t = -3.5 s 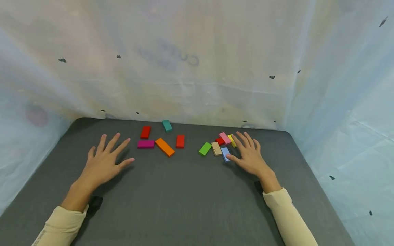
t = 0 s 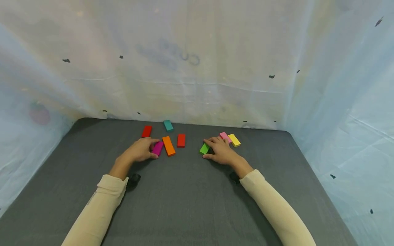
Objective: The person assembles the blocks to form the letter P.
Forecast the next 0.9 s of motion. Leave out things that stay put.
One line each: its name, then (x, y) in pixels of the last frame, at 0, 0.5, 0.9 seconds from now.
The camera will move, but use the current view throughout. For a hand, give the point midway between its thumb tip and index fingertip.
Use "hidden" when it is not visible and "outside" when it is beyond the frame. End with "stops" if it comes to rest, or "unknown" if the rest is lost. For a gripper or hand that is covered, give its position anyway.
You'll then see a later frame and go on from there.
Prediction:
magenta block: (158, 149) (159, 155) (158, 159)
left hand: (156, 149) (156, 156) (156, 161)

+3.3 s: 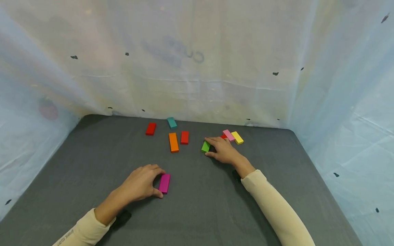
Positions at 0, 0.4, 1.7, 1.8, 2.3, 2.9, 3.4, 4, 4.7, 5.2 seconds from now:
lime green block: (206, 147) (205, 147) (204, 147) (204, 147) (202, 148) (191, 151) (181, 154) (175, 154) (167, 151) (164, 155)
long orange block: (174, 142) (174, 142) (174, 142) (174, 142) (174, 142) (174, 142) (174, 142) (169, 142) (163, 140) (161, 140)
right hand: (203, 147) (203, 147) (201, 148) (201, 148) (198, 149) (187, 152) (176, 154) (170, 154) (162, 151) (159, 155)

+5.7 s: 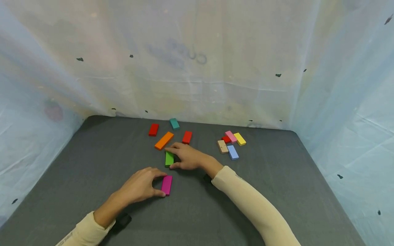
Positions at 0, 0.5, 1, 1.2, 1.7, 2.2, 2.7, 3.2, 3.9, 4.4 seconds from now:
lime green block: (169, 159) (171, 162) (170, 165) (170, 166) (169, 168) stops
right hand: (164, 159) (166, 162) (165, 165) (165, 167) (164, 168) stops

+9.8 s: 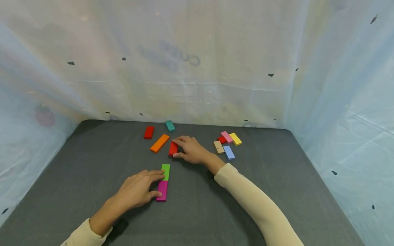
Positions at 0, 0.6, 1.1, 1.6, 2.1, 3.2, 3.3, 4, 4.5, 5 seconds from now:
magenta block: (162, 191) (162, 192) (161, 194) (161, 195) (161, 195) (160, 195) (160, 195) (160, 196) (156, 196) (154, 199)
lime green block: (165, 172) (165, 174) (164, 175) (165, 176) (164, 176) (164, 176) (164, 176) (164, 177) (160, 177) (158, 179)
red block: (174, 149) (169, 156) (167, 159) (167, 159) (167, 160) (167, 160) (167, 160) (166, 160) (163, 161) (162, 163)
right hand: (170, 148) (165, 156) (163, 159) (162, 160) (163, 160) (163, 160) (164, 160) (163, 160) (160, 161) (158, 163)

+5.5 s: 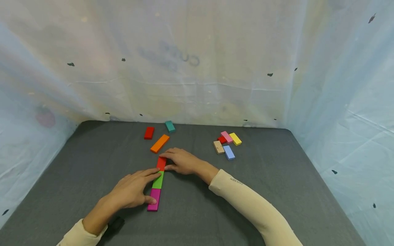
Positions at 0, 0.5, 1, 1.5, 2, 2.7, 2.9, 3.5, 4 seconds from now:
right hand: (158, 163) (158, 164) (160, 155) (160, 142) (155, 145) stops

